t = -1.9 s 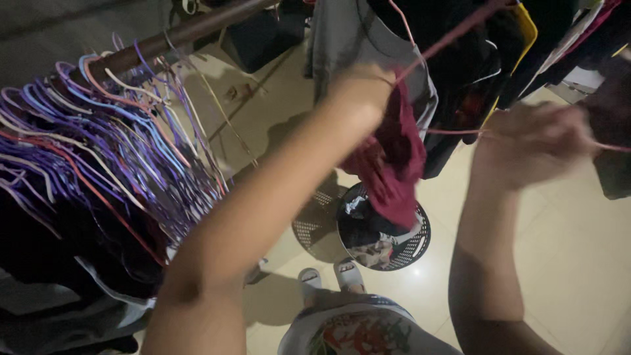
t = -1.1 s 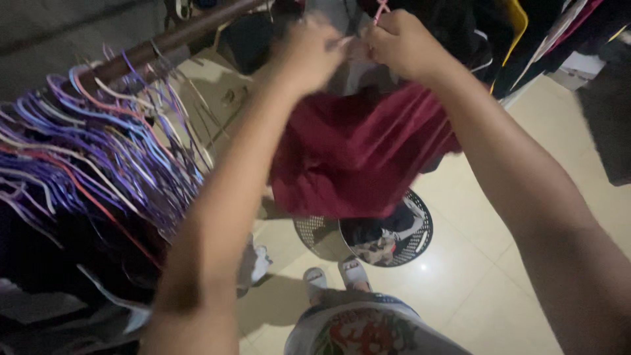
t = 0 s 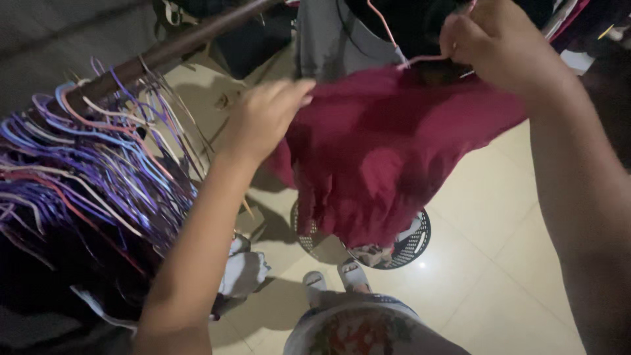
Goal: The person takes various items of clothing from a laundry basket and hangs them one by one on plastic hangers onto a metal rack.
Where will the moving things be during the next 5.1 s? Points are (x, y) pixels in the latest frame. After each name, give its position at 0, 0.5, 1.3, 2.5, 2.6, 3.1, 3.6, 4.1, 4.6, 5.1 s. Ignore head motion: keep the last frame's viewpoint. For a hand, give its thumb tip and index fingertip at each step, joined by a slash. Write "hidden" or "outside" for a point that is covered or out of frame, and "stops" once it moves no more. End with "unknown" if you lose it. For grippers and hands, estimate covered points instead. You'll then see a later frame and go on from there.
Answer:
maroon t-shirt: (385, 148) (394, 160) (362, 159) (364, 146) (362, 144) (365, 152) (351, 124) (350, 94) (343, 109) (343, 109)
pink hanger: (449, 57) (452, 80) (381, 51) (338, 68) (324, 53) (366, 57) (341, 25) hidden hidden hidden
black garment: (377, 223) (377, 223) (377, 223) (377, 223) (377, 223) (377, 223) (377, 223) (377, 223) (377, 223) (357, 202)
left hand: (304, 104)/(307, 90) (287, 119)/(284, 97) (388, 71)/(380, 35) (349, 58)/(341, 71) (339, 41)/(333, 57) (271, 103)/(269, 105) (289, 111)/(284, 99) (347, 195)/(344, 186) (344, 245)/(341, 240) (354, 230)/(348, 225)
right hand: (452, 22)/(447, 48) (459, 51)/(453, 71) (384, 56)/(378, 61) (442, 63)/(434, 54) (432, 72)/(421, 65) (458, 86)/(448, 72) (399, 81)/(398, 69) (403, 125)/(409, 124) (366, 256)/(368, 251) (382, 199)/(383, 198)

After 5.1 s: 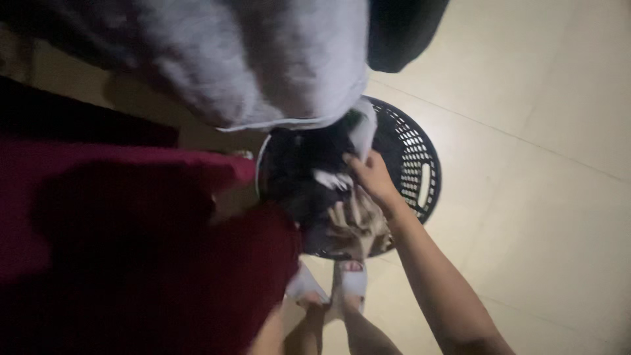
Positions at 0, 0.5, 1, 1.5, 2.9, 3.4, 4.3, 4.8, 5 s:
red shirt with white sleeves: hidden hidden (348, 207) (387, 241) hidden hidden outside outside outside
black garment: (311, 173) (297, 171) hidden hidden hidden hidden hidden hidden hidden
left hand: (326, 218)/(314, 207) (246, 206)/(252, 199) (326, 213)/(336, 214) (348, 237)/(335, 206) unknown
right hand: (352, 158)/(353, 152) (368, 193)/(377, 184) (339, 250)/(357, 210) (428, 240)/(396, 240) unknown

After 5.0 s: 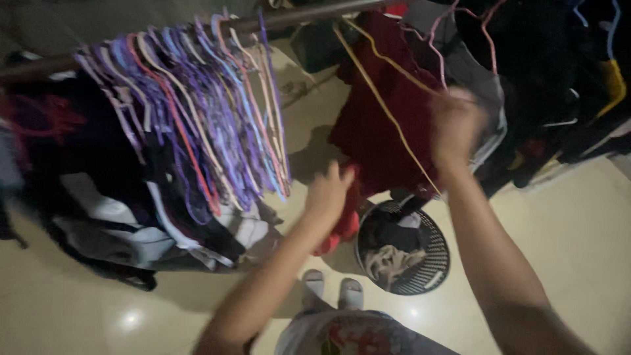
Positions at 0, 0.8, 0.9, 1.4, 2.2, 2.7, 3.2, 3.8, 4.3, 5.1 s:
red shirt with white sleeves: (342, 217) (361, 134) (365, 141) (350, 129) (426, 199) (391, 156) (375, 164) (402, 157) (432, 163) (419, 184)
yellow wire hanger: (394, 94) (431, 67) (394, 83) (391, 79) (401, 129) (403, 96) (392, 92) (392, 89) (487, 64) (496, 94)
left hand: (343, 185)/(348, 173) (348, 54)/(368, 24) (340, 47)/(358, 18) (338, 63)/(339, 45) (361, 100)/(367, 86) (387, 92)/(390, 94) (373, 92)/(365, 94) (374, 91)/(374, 91) (384, 128)/(399, 65) (329, 114)/(330, 99)
right hand: (451, 93)/(438, 100) (498, 128)/(471, 135) (499, 123)/(475, 142) (449, 136)/(427, 149) (451, 166)/(440, 163) (471, 114)/(469, 103) (487, 116)/(479, 127) (537, 127)/(529, 127) (542, 108)/(533, 111) (542, 149)/(535, 147)

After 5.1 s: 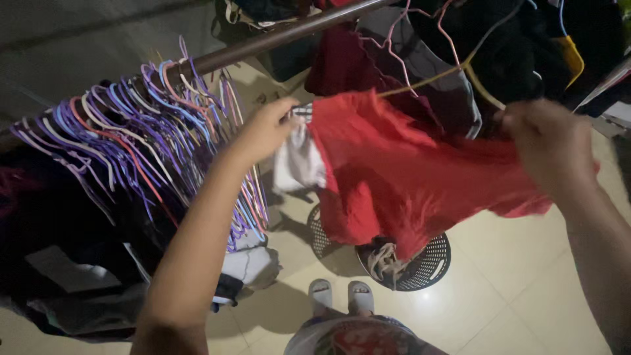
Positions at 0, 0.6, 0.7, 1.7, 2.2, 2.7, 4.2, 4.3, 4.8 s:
red shirt with white sleeves: (404, 173) (410, 176) (410, 171) (398, 150) (443, 133) (483, 109) stops
yellow wire hanger: (458, 74) (471, 86) (468, 85) (438, 74) (510, 62) hidden (486, 69) stops
beige garment: (387, 261) (387, 261) (387, 261) (387, 261) (387, 261) (387, 261) (458, 202) (478, 188) (456, 207)
left hand: (299, 121)/(297, 106) (297, 97)/(308, 109) (304, 106)/(306, 112) (430, 239)/(416, 203) (381, 205)/(376, 195) (366, 228)/(363, 224) (339, 237)/(334, 220) (357, 226)/(351, 206) (294, 190)/(300, 184)
right hand: (516, 119)/(510, 117) (494, 139)/(487, 135) (500, 144)/(493, 133) (429, 108)/(421, 108) (497, 81)/(493, 75) (514, 170)/(537, 162) (394, 255)/(393, 242) (400, 245)/(398, 231) (510, 183)/(505, 171)

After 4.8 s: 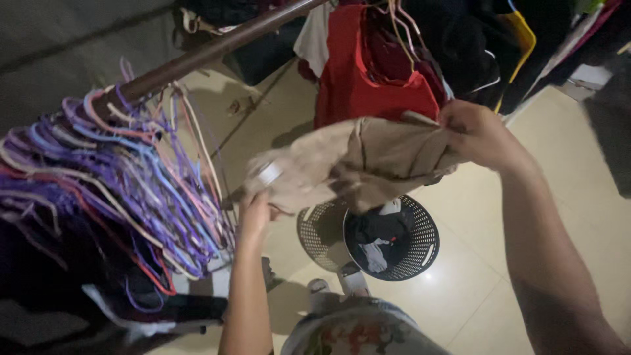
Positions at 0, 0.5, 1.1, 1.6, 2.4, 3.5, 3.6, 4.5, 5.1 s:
beige garment: (355, 163) (331, 147) (316, 199) (370, 129) (349, 148) (326, 225) (322, 236) (332, 168) (314, 177)
left hand: (260, 190)/(266, 183) (317, 166)/(314, 153) (313, 195)/(305, 191) (256, 191)/(239, 186) (329, 144)/(329, 138) (305, 211)/(313, 195) (318, 235)/(315, 217) (330, 94)/(332, 96) (310, 124)/(316, 105)
right hand: (451, 140)/(444, 130) (381, 167)/(375, 135) (374, 174)/(364, 165) (442, 26)/(429, 20) (326, 87)/(326, 50) (337, 208)/(329, 189) (349, 200)/(337, 185) (355, 122)/(371, 101) (338, 149)/(335, 139)

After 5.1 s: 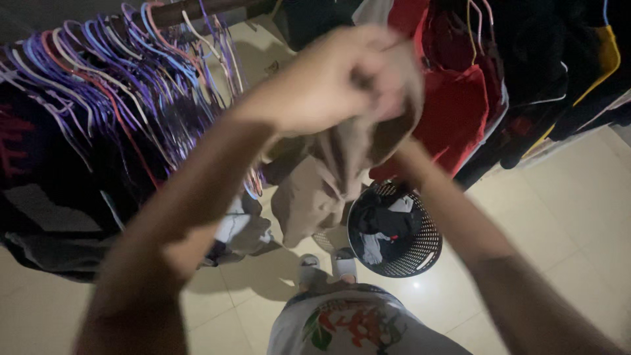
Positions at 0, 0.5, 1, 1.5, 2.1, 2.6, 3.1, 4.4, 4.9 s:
beige garment: (340, 158) (366, 136) (357, 200) (345, 209) (348, 189) (361, 141) (373, 138) (312, 151) (318, 155)
purple hanger: (232, 59) (232, 59) (232, 59) (228, 74) (356, 75) (438, 77) (422, 80) (442, 71) (401, 46)
left hand: (359, 94)/(371, 75) (302, 121)/(302, 118) (347, 183)/(343, 168) (363, 175)/(350, 164) (341, 158)/(339, 155) (375, 58)/(389, 42) (342, 50)/(354, 38) (388, 62)/(374, 64) (316, 74)/(314, 73)
right hand: (370, 138)/(370, 127) (436, 125)/(425, 98) (263, 60)/(258, 47) (257, 52)/(256, 45) (407, 37)/(396, 26) (608, 104)/(559, 119) (460, 89)/(465, 120) (388, 152)/(395, 150) (427, 125)/(428, 115)

